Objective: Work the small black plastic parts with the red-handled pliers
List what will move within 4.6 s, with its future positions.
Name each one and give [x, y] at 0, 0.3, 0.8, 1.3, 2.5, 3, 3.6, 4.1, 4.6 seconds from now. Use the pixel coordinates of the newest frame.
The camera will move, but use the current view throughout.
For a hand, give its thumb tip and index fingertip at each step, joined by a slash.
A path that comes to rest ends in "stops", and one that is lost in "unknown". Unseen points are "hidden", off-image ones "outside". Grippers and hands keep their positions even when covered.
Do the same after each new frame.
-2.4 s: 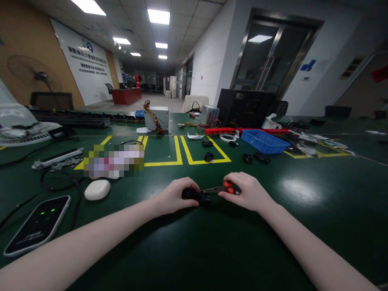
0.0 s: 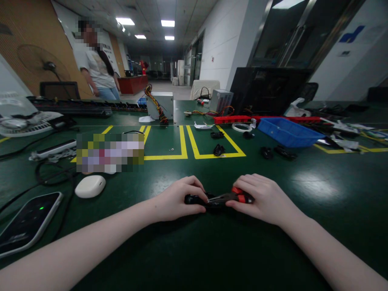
left hand: [204, 210]/[209, 204] [204, 211]/[210, 204] [205, 211]/[209, 204] [205, 210]/[209, 206] [205, 210]/[209, 205] [206, 204]/[208, 203] [206, 205]/[207, 206] [205, 200]/[208, 203] [200, 215]/[209, 199]

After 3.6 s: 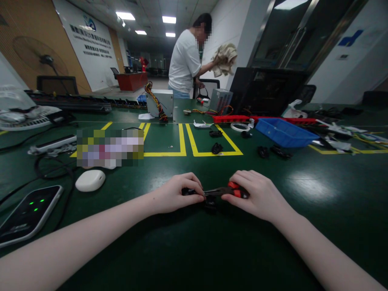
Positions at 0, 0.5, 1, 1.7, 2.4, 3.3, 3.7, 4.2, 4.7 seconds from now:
left hand: [204, 200]/[205, 200] [202, 195]/[205, 198] [197, 208]/[206, 194] [198, 208]/[202, 200] [200, 210]/[200, 202] [201, 207]/[203, 201] [200, 207]/[202, 202] [201, 206]/[202, 201] [202, 204]/[203, 203]

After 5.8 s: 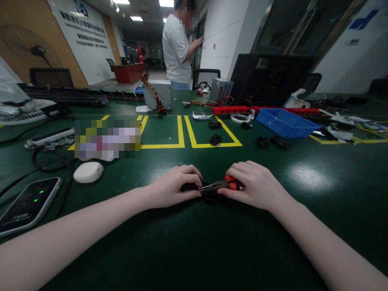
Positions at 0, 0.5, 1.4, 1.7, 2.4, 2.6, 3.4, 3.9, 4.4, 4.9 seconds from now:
red-handled needle-nose pliers: [228, 184] [225, 183] [224, 185] [228, 185] [230, 180] [230, 172] [235, 168] stops
small black plastic part: [201, 190] [198, 190] [199, 190] [199, 188] [201, 186] [202, 186] [196, 183] [192, 180] [197, 187] [197, 185]
left hand: [200, 196]/[200, 191] [200, 198]/[200, 191] [200, 196]/[198, 192] [201, 197]/[200, 192] [200, 187]/[201, 191] [199, 185]/[201, 188] [199, 179]/[202, 180] [200, 180]/[203, 183] [200, 193]/[201, 180] [202, 192]/[201, 180]
right hand: [219, 188]/[230, 182] [216, 189]/[227, 181] [215, 190]/[226, 183] [218, 189]/[228, 183] [220, 183]/[230, 178] [221, 176]/[230, 172] [209, 174]/[202, 174] [205, 175]/[199, 176] [212, 180]/[208, 184] [211, 177]/[206, 186]

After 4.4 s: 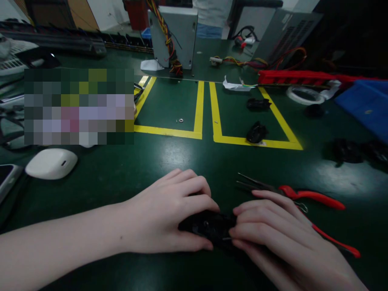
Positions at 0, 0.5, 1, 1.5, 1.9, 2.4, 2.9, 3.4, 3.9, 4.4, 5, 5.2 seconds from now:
red-handled needle-nose pliers: [290, 200] [290, 200] [290, 200] [290, 200] [290, 200] [290, 200] [287, 195] [321, 205] [298, 243] [292, 245] [283, 230] [282, 226]
small black plastic part: [210, 227] [210, 225] [209, 224] [208, 225] [213, 224] [215, 233] [224, 245] [224, 251] [217, 229] [216, 229] [215, 227] [212, 223]
left hand: [212, 245]/[218, 213] [217, 249]/[219, 213] [218, 247]/[220, 212] [218, 247]/[219, 213] [214, 236]/[218, 208] [223, 254]/[231, 211] [225, 253]/[230, 242] [223, 268]/[223, 248] [217, 243]/[223, 234] [217, 244]/[221, 233] [218, 244]/[221, 232] [218, 242]/[218, 229]
right hand: [243, 235]/[233, 241] [243, 230]/[229, 240] [245, 235]/[227, 240] [231, 240]/[218, 241] [233, 246]/[215, 216] [286, 221]/[289, 177] [283, 212]/[290, 183] [313, 222]/[336, 185] [294, 257]/[304, 221] [291, 265]/[295, 225] [299, 241]/[288, 214] [307, 239]/[289, 214]

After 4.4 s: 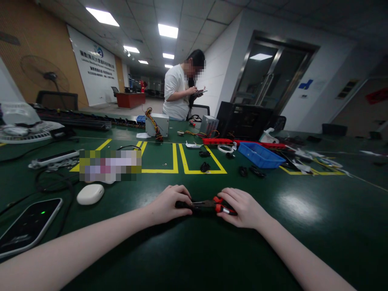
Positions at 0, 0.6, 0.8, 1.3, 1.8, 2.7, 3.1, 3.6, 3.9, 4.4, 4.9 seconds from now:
small black plastic part: [190, 207] [189, 205] [188, 205] [188, 206] [187, 206] [188, 208] [193, 208] [192, 209] [195, 213] stops
left hand: [191, 213]/[192, 209] [191, 212]/[192, 208] [191, 212]/[191, 209] [191, 211]/[193, 208] [191, 213]/[193, 211] [190, 211]/[192, 210] [191, 209]/[193, 209] [191, 209]/[195, 211] [191, 214]/[200, 213] [192, 215]/[201, 214] [192, 217]/[199, 215]
right hand: [219, 212]/[217, 197] [222, 205]/[215, 194] [224, 203]/[216, 194] [224, 207]/[220, 199] [220, 205]/[216, 196] [214, 216]/[215, 198] [214, 211]/[217, 199] [215, 209]/[218, 199] stops

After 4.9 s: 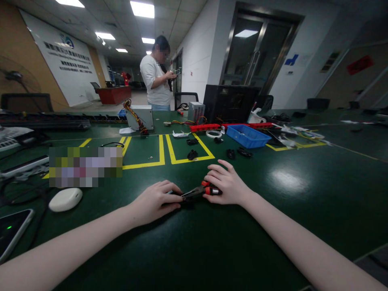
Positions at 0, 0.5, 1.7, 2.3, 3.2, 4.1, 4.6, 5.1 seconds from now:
small black plastic part: [184, 201] [182, 197] stops
left hand: [178, 205]/[186, 202] [176, 201]/[184, 197] [175, 200]/[185, 196] stops

